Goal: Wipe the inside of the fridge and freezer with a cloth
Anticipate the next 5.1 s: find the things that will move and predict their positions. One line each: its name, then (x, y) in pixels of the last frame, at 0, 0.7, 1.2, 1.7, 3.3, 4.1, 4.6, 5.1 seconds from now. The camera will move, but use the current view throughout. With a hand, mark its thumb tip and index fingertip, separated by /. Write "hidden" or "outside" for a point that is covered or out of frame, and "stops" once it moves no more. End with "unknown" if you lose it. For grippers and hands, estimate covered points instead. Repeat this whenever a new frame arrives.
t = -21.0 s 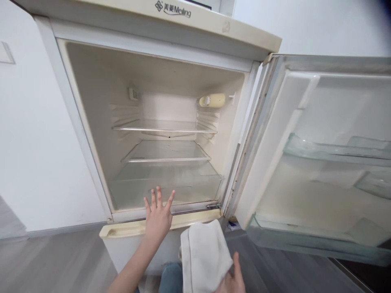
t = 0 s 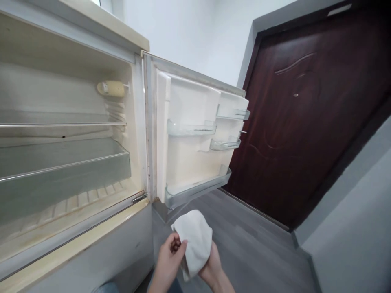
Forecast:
white cleaning cloth: (193, 242) (212, 249) (250, 192) (168, 57) (214, 96) (190, 107) (189, 123) (171, 121)
fridge door with clear shelves: (197, 138) (196, 141) (198, 144) (205, 148) (206, 147) (210, 147) stops
left hand: (188, 239)/(183, 246) (189, 204)/(191, 188) (184, 208)/(189, 193) (177, 214)/(185, 199) (174, 218)/(182, 202) stops
right hand: (200, 231)/(189, 234) (226, 247)/(220, 241) (251, 195)/(254, 188) (155, 73)/(164, 50) (206, 113)/(210, 113) (194, 120)/(184, 116) (185, 125)/(190, 129) (170, 123)/(180, 131)

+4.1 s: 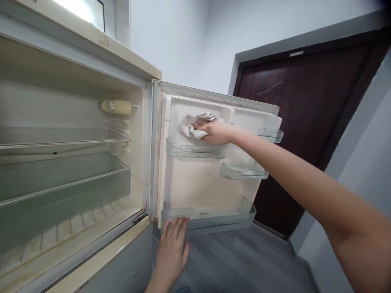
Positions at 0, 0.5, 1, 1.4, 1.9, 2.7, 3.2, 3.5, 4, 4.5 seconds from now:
white cleaning cloth: (198, 126) (197, 140) (183, 140) (222, 129) (253, 146) (177, 144) (182, 188) (204, 172) (169, 164) (200, 166)
right hand: (202, 138)/(192, 134) (194, 143)/(197, 145) (183, 141)/(189, 148) (231, 109)/(222, 120) (236, 156)/(235, 144) (165, 167)/(162, 142) (190, 182)/(178, 178) (212, 167)/(211, 157) (175, 159)/(176, 149) (208, 161)/(213, 150)

